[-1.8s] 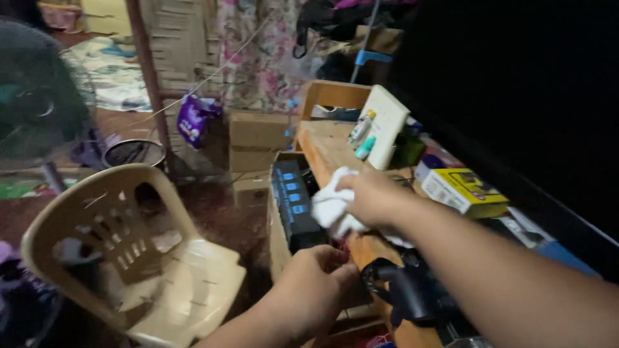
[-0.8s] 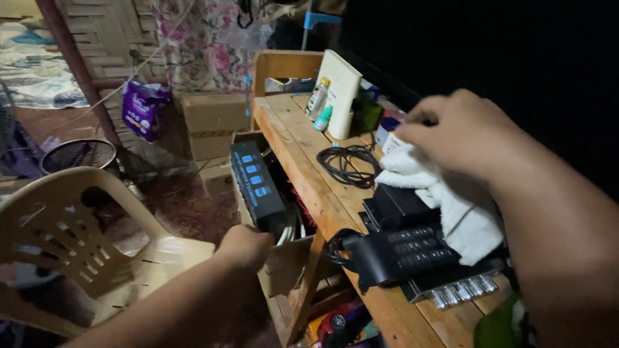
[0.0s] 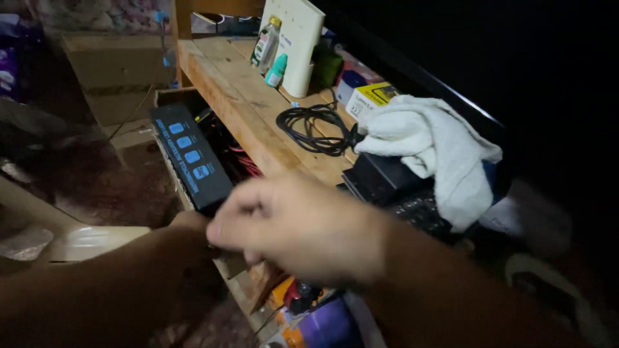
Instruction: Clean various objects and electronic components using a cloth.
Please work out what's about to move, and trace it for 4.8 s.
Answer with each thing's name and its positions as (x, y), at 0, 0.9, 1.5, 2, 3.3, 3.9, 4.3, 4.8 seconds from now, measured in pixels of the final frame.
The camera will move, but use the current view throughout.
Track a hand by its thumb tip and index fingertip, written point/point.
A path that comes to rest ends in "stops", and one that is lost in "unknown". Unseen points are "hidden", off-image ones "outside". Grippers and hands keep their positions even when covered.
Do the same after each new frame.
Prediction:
open cardboard box: (208, 174) (205, 200) (188, 199) (203, 201) outside outside stops
black LED light box with blue icons: (189, 155) (189, 155) (189, 155) (189, 155) (189, 155) outside outside outside
left hand: (220, 253)/(219, 248) (169, 257)/(169, 270) (126, 259)/(145, 252) (118, 152)/(128, 164) outside outside outside outside
right hand: (212, 235)/(217, 244) (215, 280)/(221, 303) (245, 232)/(242, 250) (241, 242)/(233, 251) (102, 321)/(107, 316) (9, 337)/(49, 302) outside outside

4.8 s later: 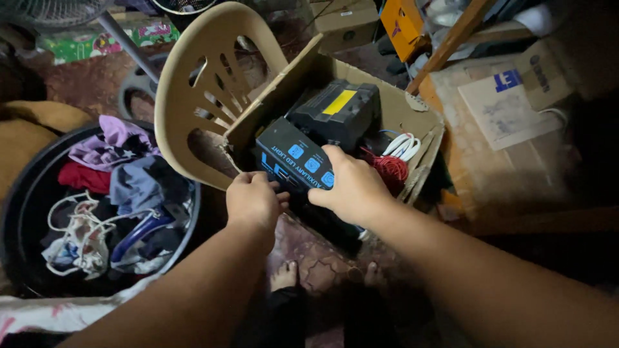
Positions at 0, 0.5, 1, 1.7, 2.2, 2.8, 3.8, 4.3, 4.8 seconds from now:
black LED light box with blue icons: (305, 172) (293, 186) (299, 187) (300, 187) (293, 185) (311, 203) stops
black battery pack with yellow stripes: (336, 111) (336, 111) (336, 111) (330, 106) (341, 89) (352, 120) (352, 136) (375, 141) (377, 150)
bundle of red wire: (389, 169) (389, 169) (342, 165) (347, 162) (347, 162) hidden hidden hidden hidden
left hand: (262, 173)/(269, 174) (278, 178)/(273, 189) (316, 203)/(304, 155) (312, 208)/(304, 152) (302, 203)/(294, 156) (335, 107)/(295, 130) (332, 119)/(283, 117) (343, 117)/(307, 136) (336, 119)/(306, 135)
right hand: (312, 194)/(323, 152) (363, 160)/(357, 159) (357, 188)/(358, 166) (330, 93)/(325, 111) (341, 89)/(342, 102) (335, 113)/(314, 120) outside unknown

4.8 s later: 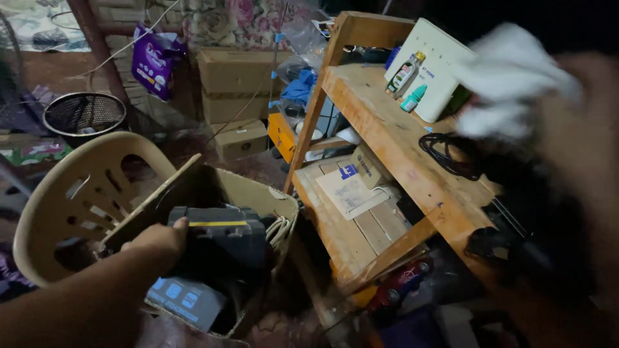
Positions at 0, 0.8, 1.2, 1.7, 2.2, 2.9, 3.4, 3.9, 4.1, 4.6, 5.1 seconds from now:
white cloth: (508, 82) (267, 173) (247, 205) (224, 229) (216, 225) (287, 220) (269, 221) (249, 213) (218, 216) (204, 216) (233, 202)
black battery pack with yellow stripes: (218, 240) (204, 239) (171, 241) (149, 254) (154, 241) (154, 231) (144, 236) (139, 238) (144, 237) (147, 238) (149, 238)
left hand: (186, 219)/(164, 236) (170, 223)/(163, 224) (166, 242)/(158, 226) (156, 247)/(146, 237) (155, 252)/(145, 239) (147, 253)/(135, 232) (135, 257)/(124, 234) (134, 261)/(123, 234) (134, 257)/(123, 231) (139, 259)/(129, 239) (138, 259)/(129, 231)
right hand: (540, 74)/(553, 50) (257, 162)/(264, 148) (220, 192)/(224, 172) (180, 217)/(173, 209) (178, 220)/(177, 213) (246, 205)/(247, 210) (234, 212)/(241, 211) (203, 207)/(203, 205) (183, 204)/(190, 206) (161, 204)/(165, 203) (202, 197)/(213, 196)

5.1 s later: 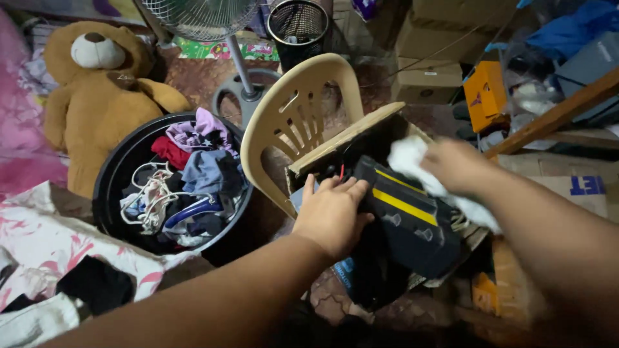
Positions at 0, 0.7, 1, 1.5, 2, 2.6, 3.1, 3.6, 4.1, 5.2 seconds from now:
white cloth: (430, 176) (393, 160) (425, 183) (346, 170) (397, 159) (423, 198) (459, 232) (402, 236) (424, 227) (392, 267)
black battery pack with yellow stripes: (404, 217) (409, 217) (400, 211) (407, 214) (408, 211) (402, 215) (400, 222) (410, 206) (385, 207) (402, 203)
left hand: (366, 220)/(364, 186) (375, 218)/(372, 182) (367, 217)/(363, 180) (372, 213)/(368, 181) (377, 216)/(371, 181) (370, 220)/(366, 184) (368, 227)/(367, 194) (364, 232)/(374, 195) (367, 190)/(363, 190) (363, 200)/(366, 192)
right hand: (420, 166)/(429, 169) (395, 156)/(384, 153) (422, 182)/(415, 178) (351, 165)/(352, 163) (392, 153)/(375, 150) (417, 183)/(413, 170) (457, 232)/(453, 209) (404, 287)/(401, 250) (418, 257)/(439, 218) (392, 256)/(395, 223)

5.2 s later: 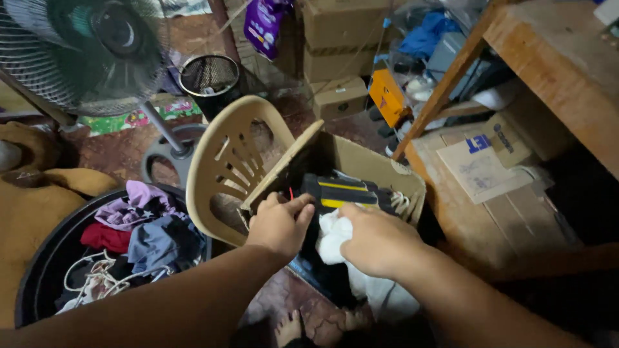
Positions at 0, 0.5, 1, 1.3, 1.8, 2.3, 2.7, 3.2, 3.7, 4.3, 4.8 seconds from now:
white cloth: (353, 256) (367, 262) (370, 245) (372, 224) (370, 237) (387, 259) (352, 217) (392, 199) (389, 204) (350, 206) (399, 202)
black battery pack with yellow stripes: (343, 201) (348, 209) (347, 208) (338, 206) (341, 205) (348, 209) (339, 202) (345, 213) (345, 210) (340, 224) (368, 213)
left hand: (312, 210)/(313, 202) (313, 209)/(312, 199) (318, 215)/(310, 198) (319, 215)/(309, 199) (318, 215)/(310, 199) (320, 214)/(311, 198) (319, 215)/(312, 200) (310, 215)/(303, 199) (308, 213)/(303, 199) (320, 201)/(313, 179) (380, 188)/(376, 175)
right hand: (349, 247)/(343, 219) (357, 249)/(350, 228) (395, 273)/(367, 231) (387, 234)/(372, 203) (389, 255)/(369, 222) (399, 260)/(383, 243) (364, 238)/(352, 203) (384, 185)/(368, 188) (381, 199)/(383, 191) (350, 212)/(351, 184) (419, 167)/(398, 171)

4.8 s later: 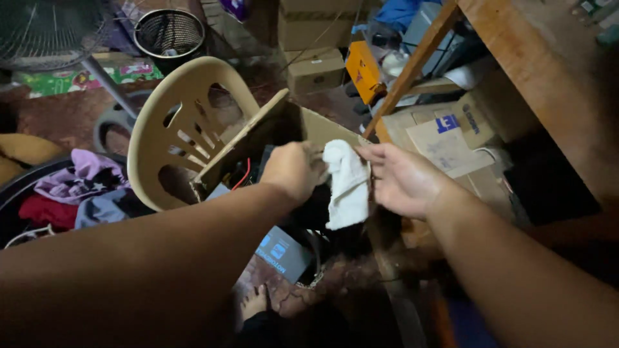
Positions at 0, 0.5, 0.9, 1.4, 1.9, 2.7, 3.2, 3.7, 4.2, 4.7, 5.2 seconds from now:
white cloth: (346, 184) (388, 168) (510, 181) (404, 196) (415, 187) (426, 136) (398, 133) (392, 132) (419, 242) (304, 200) (367, 194)
black battery pack with yellow stripes: (305, 193) (305, 193) (310, 189) (309, 192) (313, 193) (323, 188) (311, 187) (308, 180) (300, 194) (273, 199) (301, 203)
left hand: (327, 168)/(326, 155) (372, 163)/(359, 152) (378, 173)/(374, 148) (384, 172)/(368, 143) (380, 170)/(366, 138) (380, 177)/(370, 127) (372, 176)/(361, 126) (371, 172)/(359, 127) (356, 184)/(345, 154) (270, 185)/(241, 172) (278, 187)/(237, 183)
right hand: (369, 148)/(348, 151) (389, 169)/(376, 161) (449, 177)/(449, 172) (401, 187)/(403, 173) (410, 185)/(420, 169) (416, 143)/(429, 127) (396, 146)/(406, 145) (388, 136)/(396, 122) (420, 193)/(423, 190) (301, 185)/(301, 165) (376, 189)/(377, 170)

